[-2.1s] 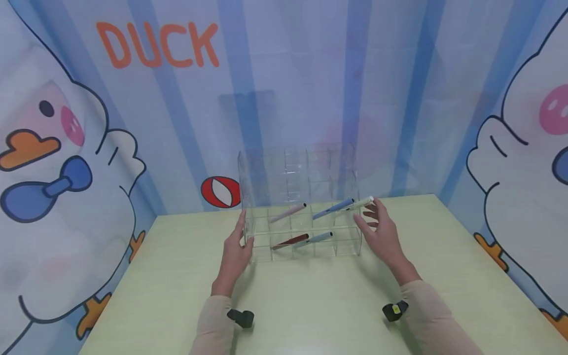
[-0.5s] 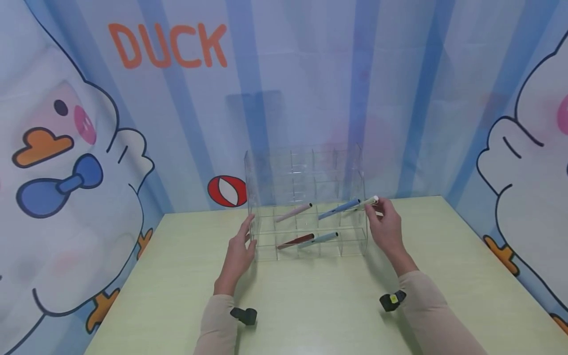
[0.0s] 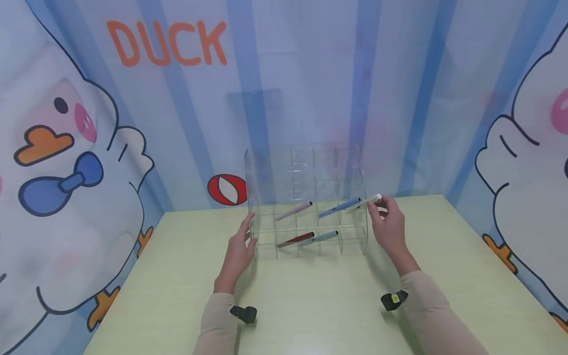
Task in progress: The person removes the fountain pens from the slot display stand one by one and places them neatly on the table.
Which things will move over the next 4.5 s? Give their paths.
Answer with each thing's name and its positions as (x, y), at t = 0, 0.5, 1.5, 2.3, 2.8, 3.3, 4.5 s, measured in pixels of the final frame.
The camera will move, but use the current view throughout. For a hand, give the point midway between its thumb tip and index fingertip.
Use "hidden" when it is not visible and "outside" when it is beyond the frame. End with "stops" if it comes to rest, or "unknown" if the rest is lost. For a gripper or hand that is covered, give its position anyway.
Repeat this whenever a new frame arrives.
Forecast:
pale green fountain pen: (362, 204) (369, 199) (378, 200) (381, 198) (370, 203) (365, 205) (347, 220)
right hand: (365, 198) (370, 195) (381, 196) (385, 194) (377, 196) (373, 197) (354, 204)

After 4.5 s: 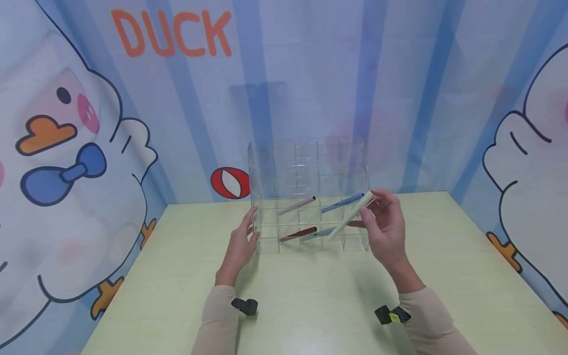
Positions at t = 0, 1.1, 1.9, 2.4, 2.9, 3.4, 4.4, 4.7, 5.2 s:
pale green fountain pen: (351, 216) (333, 227) (332, 235) (330, 250) (335, 262) (334, 269) (322, 280) (317, 284) (315, 288)
right hand: (358, 200) (339, 208) (332, 212) (325, 220) (325, 230) (323, 237) (314, 248) (312, 253) (311, 257)

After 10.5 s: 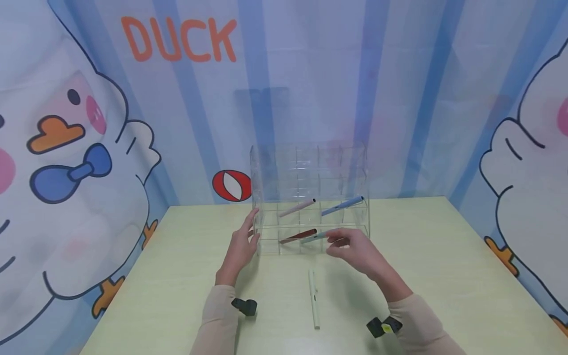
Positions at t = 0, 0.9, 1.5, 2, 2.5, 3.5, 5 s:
blue fountain pen: (343, 205) (343, 205) (343, 205) (343, 205) (343, 205) (343, 205) (354, 198)
right hand: (322, 236) (335, 215) (345, 203) (350, 200) (349, 197) (348, 194) (361, 191)

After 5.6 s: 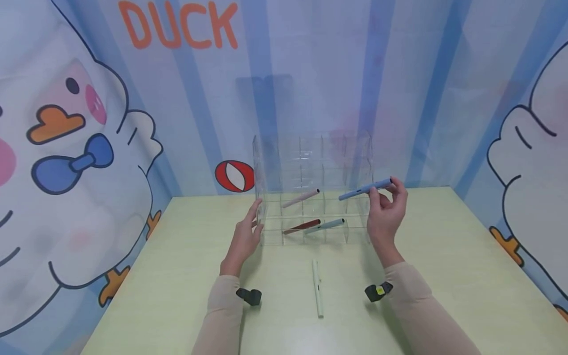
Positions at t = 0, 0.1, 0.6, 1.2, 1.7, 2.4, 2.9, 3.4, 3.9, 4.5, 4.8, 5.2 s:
blue fountain pen: (365, 189) (365, 190) (365, 196) (366, 201) (360, 206) (359, 210) (357, 215) (357, 222) (355, 229) (352, 246) (351, 254) (350, 260)
right hand: (373, 182) (373, 183) (372, 185) (373, 187) (366, 188) (362, 190) (358, 192) (353, 197) (351, 202) (344, 219) (341, 225) (340, 232)

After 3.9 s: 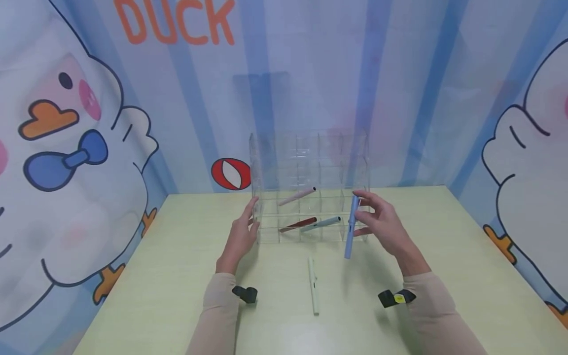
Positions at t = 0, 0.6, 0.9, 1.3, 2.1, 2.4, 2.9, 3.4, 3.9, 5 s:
blue fountain pen: (351, 227) (348, 244) (347, 252) (346, 258) (337, 270) (335, 273) (333, 278) (328, 282) (326, 284) (325, 287)
right hand: (348, 200) (340, 217) (338, 223) (336, 231) (331, 243) (329, 245) (326, 250) (323, 255) (321, 257) (317, 258)

